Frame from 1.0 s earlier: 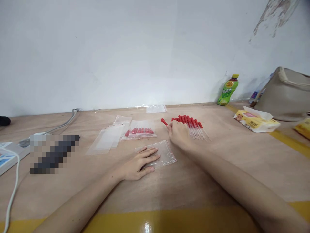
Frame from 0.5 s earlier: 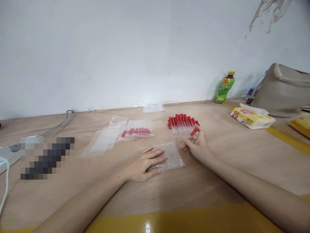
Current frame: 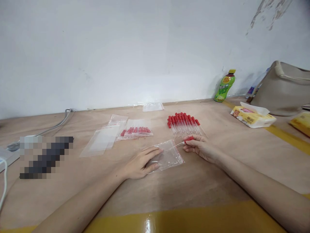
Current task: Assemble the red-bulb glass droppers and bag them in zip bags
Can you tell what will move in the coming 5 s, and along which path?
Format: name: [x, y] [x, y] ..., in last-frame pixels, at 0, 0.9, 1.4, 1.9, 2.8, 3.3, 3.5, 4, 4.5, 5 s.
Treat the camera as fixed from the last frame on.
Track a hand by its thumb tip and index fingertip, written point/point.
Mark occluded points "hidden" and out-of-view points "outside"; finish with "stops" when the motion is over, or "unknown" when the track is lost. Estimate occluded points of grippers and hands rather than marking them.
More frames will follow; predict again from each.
red-bulb glass dropper: [182, 142] [169, 157] [164, 158] [166, 162] stops
red-bulb glass dropper: hidden hidden hidden hidden hidden [176, 123] [183, 123] [189, 138] [178, 156] [168, 158]
left hand: [158, 166]/[164, 150] [157, 167]/[162, 150] [156, 169]/[161, 153] [156, 170]/[161, 154] [154, 169]/[161, 159] [154, 169]/[162, 158] [154, 169]/[162, 158] [154, 170]/[161, 152] stops
right hand: [186, 142]/[186, 139] [177, 158]/[176, 155] [173, 157]/[172, 156] [176, 161]/[175, 162] [170, 121]/[173, 121] [172, 122]/[174, 127] [177, 122]/[179, 125] [184, 141]/[192, 129] [184, 157]/[185, 155] [177, 159]/[175, 157]

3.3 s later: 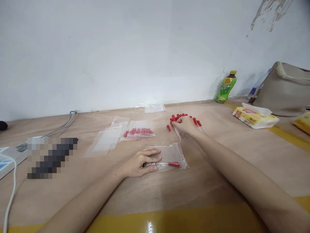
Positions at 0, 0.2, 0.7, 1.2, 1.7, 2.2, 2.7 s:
red-bulb glass dropper: [178, 124] [185, 124] [191, 139] [180, 156] [170, 158] [168, 160] [168, 162]
left hand: [156, 169]/[164, 159] [156, 169]/[164, 159] [156, 170]/[163, 152] [156, 170]/[163, 151] [157, 170]/[164, 151] [157, 170]/[164, 153] [157, 172]/[164, 158]
right hand: [174, 123]/[176, 128] [179, 123]/[181, 125] [186, 141]/[194, 130] [186, 158]/[187, 156] [179, 159]/[177, 157] [180, 155]/[178, 155] [170, 132]/[173, 133]

